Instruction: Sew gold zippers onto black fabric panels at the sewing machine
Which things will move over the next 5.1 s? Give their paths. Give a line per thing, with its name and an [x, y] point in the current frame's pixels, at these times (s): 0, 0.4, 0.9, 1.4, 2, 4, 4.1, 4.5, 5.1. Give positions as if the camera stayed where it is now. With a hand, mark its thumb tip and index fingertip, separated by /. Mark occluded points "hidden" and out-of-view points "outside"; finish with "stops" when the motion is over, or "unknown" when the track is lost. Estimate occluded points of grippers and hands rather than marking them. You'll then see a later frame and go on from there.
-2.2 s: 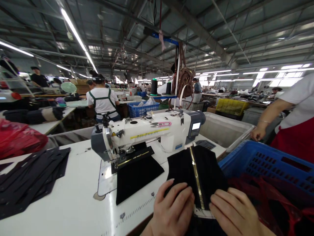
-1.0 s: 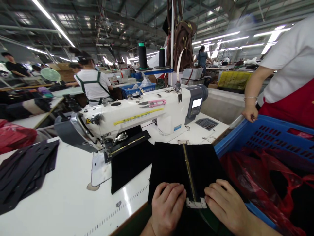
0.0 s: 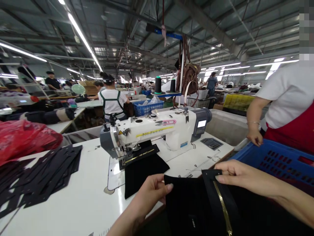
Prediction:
black fabric panel with gold zipper: [213, 206] [214, 217] [209, 207] [203, 206] [201, 209] [190, 202] [191, 201] [192, 200] [195, 203]
left hand: [176, 186]/[175, 183] [205, 208]/[203, 209] [200, 203]/[198, 202] [208, 205]/[212, 205] [184, 207]/[181, 202] [170, 189]/[166, 190] [170, 187]/[165, 184] [171, 183]/[164, 173] [171, 186]/[167, 181]
right hand: [217, 179]/[214, 187] [223, 205]/[208, 191] [214, 183]/[211, 174] [206, 209]/[195, 185] [213, 200]/[199, 178] unknown

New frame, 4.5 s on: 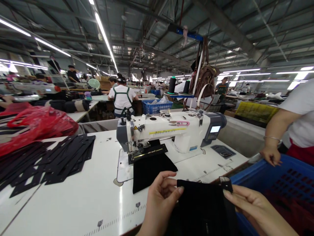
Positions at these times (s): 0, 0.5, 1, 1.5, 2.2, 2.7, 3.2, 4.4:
black fabric panel with gold zipper: [206, 208] [210, 212] [210, 214] [212, 212] [231, 197] [232, 214] [258, 212] [251, 216]
left hand: [185, 187]/[177, 175] [184, 190]/[179, 183] [188, 193]/[180, 187] [187, 194]/[184, 184] [203, 195]/[202, 198] unknown
right hand: [224, 192]/[215, 191] [230, 199]/[219, 193] [230, 194]/[224, 199] [229, 192]/[218, 191] [252, 179]/[249, 169] [235, 180]/[234, 174] [263, 175]/[258, 178] [258, 198]/[246, 190]

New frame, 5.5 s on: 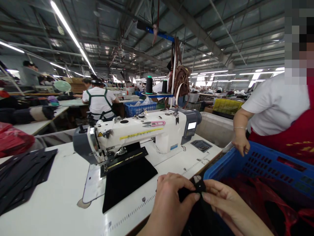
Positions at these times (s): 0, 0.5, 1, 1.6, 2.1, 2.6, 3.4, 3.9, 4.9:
black fabric panel with gold zipper: [199, 215] [200, 212] [200, 211] [207, 203] [212, 205] [210, 204] [200, 203] [204, 204] [208, 191]
left hand: [195, 193]/[197, 191] [192, 188]/[197, 189] [197, 188]/[201, 186] [186, 190]/[182, 184] [201, 212]/[198, 214] [199, 209]/[195, 208] unknown
right hand: [202, 193]/[195, 182] [202, 186]/[195, 178] [202, 186]/[195, 179] [214, 169]/[213, 171] [218, 166]/[218, 167] [218, 167]/[217, 168] [217, 175]/[222, 178] [221, 166]/[219, 169] [226, 160]/[222, 161]

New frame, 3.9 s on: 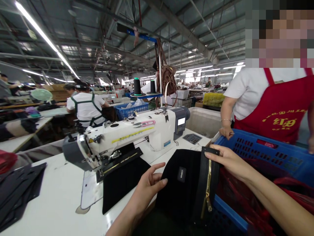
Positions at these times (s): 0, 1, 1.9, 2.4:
black fabric panel with gold zipper: [192, 187] [195, 176] [199, 175] [232, 169]
left hand: [170, 179]/[167, 165] [159, 179]/[164, 168] [181, 182]/[185, 176] [191, 176]/[190, 175]
right hand: [205, 153]/[204, 156] [209, 147]/[207, 149] [219, 157]/[216, 157] [246, 168]/[246, 167]

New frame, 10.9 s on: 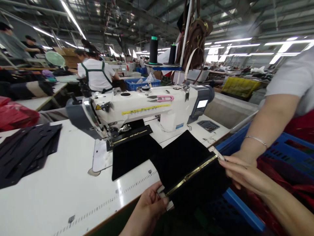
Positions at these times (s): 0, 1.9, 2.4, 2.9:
black fabric panel with gold zipper: [192, 173] [188, 173] [189, 168] [189, 167]
left hand: [173, 198]/[172, 184] [167, 192]/[163, 180] [166, 184]/[167, 175] [164, 180]/[168, 174]
right hand: [220, 156]/[220, 166] [215, 163]/[216, 170] [212, 162]/[213, 166] [212, 162]/[214, 167]

